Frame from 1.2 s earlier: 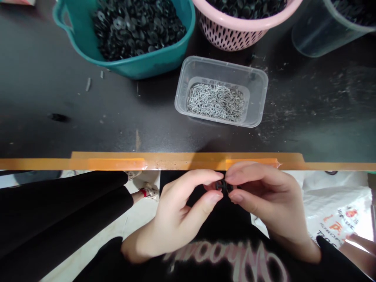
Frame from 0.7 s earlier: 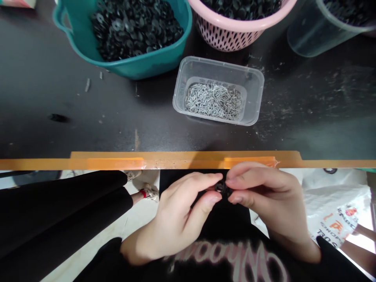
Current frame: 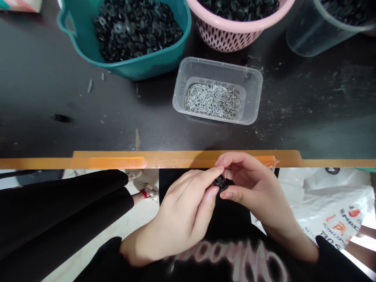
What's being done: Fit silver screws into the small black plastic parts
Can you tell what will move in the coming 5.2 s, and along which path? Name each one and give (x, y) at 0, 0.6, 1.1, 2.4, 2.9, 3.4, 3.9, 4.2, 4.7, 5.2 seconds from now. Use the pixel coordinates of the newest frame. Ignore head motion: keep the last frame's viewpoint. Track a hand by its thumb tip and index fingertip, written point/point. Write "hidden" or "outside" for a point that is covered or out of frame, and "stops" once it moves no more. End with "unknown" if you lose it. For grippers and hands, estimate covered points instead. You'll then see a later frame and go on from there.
small black plastic assembly: (222, 183) (217, 183) (217, 185) (219, 181) (226, 179) (215, 173) (244, 145) (245, 112) (248, 69) (248, 69)
left hand: (212, 192)/(227, 171) (218, 190)/(224, 179) (215, 190)/(220, 187) (214, 189)/(230, 171) (226, 190)/(232, 173) (213, 177)/(215, 172) (232, 163)/(235, 143) (187, 162)/(192, 149) (143, 155)/(150, 157) (129, 26)/(137, 33)
right hand: (217, 192)/(221, 170) (218, 188)/(218, 184) (222, 187)/(220, 186) (217, 192)/(210, 164) (228, 187)/(213, 164) (221, 174)/(216, 165) (254, 143)/(247, 139) (270, 53)/(268, 64) (265, 54)/(256, 60) (222, 95)/(219, 100)

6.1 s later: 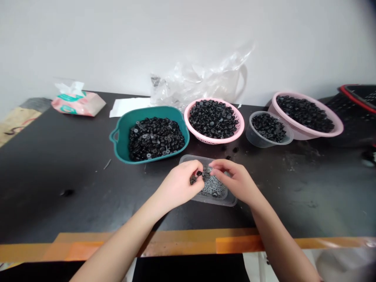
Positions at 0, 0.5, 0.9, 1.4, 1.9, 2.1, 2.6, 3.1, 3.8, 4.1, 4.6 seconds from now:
round black plastic wheel part: (199, 174) (201, 172) (198, 170) (195, 161) (204, 168) (202, 168) (200, 171) (198, 167) (204, 171) stops
left hand: (200, 178)/(202, 176) (200, 176)/(202, 174) (198, 174)/(199, 172) (196, 167)/(198, 165) (205, 174)/(202, 168) (203, 174)/(201, 167) (202, 176)/(201, 170) (199, 172)/(206, 165) (204, 177)/(205, 168) stops
right hand: (213, 172)/(209, 169) (222, 192)/(219, 198) (211, 188)/(212, 191) (193, 136)/(185, 135) (212, 168)/(212, 164) (211, 169)/(213, 165) (210, 172)/(212, 168) (210, 170)/(211, 163) (211, 174)/(210, 170) (209, 173)/(208, 171) (207, 175)/(208, 170)

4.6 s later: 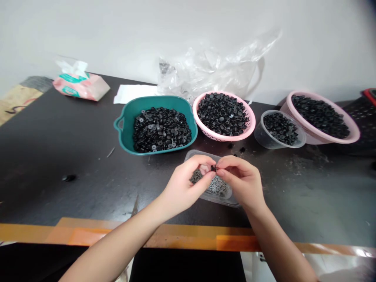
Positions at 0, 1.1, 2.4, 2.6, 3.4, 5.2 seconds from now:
left hand: (213, 174)/(215, 166) (213, 165)/(211, 161) (214, 176)/(215, 170) (214, 178)/(215, 169) (211, 176)/(215, 168) (257, 156)/(250, 147)
right hand: (216, 173)/(219, 168) (226, 122)/(223, 120) (221, 177)/(222, 167) (220, 178)/(222, 167) (222, 176)/(223, 164) (215, 182)/(207, 174)

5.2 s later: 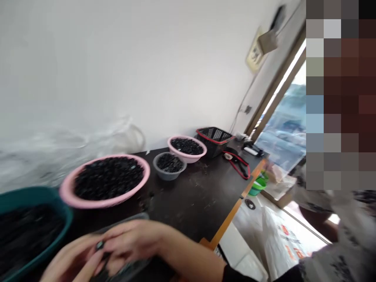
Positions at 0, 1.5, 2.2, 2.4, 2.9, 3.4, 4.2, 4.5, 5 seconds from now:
round black plastic wheel part: (99, 246) (93, 263) (87, 260) (85, 267) (94, 260) (86, 263) (92, 258) (93, 258) (96, 257)
black plastic housing part: hidden (108, 253) (109, 246) (111, 243) (105, 249) (103, 254) (109, 246) (106, 250) (106, 251)
left hand: (148, 204)/(145, 198) (96, 269)/(92, 264) (96, 261)/(85, 263) (97, 265)/(75, 279) (100, 265)/(97, 255) (97, 263)/(90, 259) (95, 265)/(94, 251) (95, 267)/(94, 252) (98, 267)/(95, 254)
right hand: (91, 275)/(93, 270) (104, 261)/(116, 249) (110, 242)/(105, 243) (112, 238)/(107, 239) (109, 248)/(112, 241) (106, 257)/(111, 246) (112, 245)/(112, 240) (108, 250)/(108, 242) (108, 254)/(108, 246)

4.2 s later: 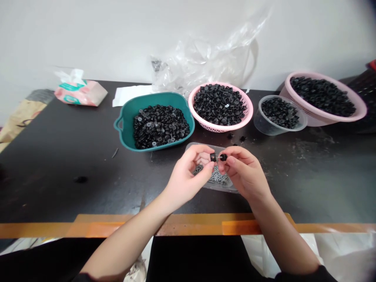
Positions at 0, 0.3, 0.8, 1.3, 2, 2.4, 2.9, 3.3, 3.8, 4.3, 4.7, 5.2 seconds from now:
right hand: (226, 159)/(225, 154) (224, 160)/(223, 154) (222, 163)/(222, 157) (222, 162)/(221, 157) (221, 164)/(223, 156) (221, 165)/(224, 158) (220, 165)/(222, 158) (221, 166)/(223, 157) (221, 166)/(222, 158) (228, 154)/(225, 151) (227, 159)/(226, 155) (220, 165)/(222, 157)

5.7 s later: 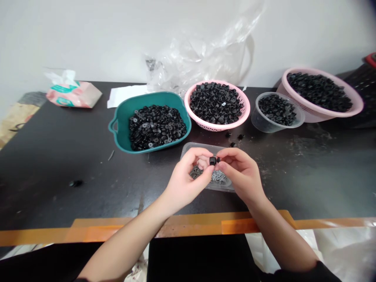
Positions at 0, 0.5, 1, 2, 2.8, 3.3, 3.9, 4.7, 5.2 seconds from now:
left hand: (213, 167)/(214, 158) (212, 168)/(213, 158) (213, 168)/(213, 158) (213, 167)/(218, 158) (216, 168)/(220, 158) (214, 168)/(219, 158) (219, 164)/(221, 168) (212, 167)/(214, 159) (213, 167)/(213, 159)
right hand: (217, 165)/(218, 157) (217, 165)/(218, 157) (217, 166)/(218, 158) (218, 168)/(224, 166) (220, 170)/(225, 167) (220, 168)/(226, 167) (222, 163)/(228, 167) (217, 164)/(222, 165) (218, 162)/(219, 161)

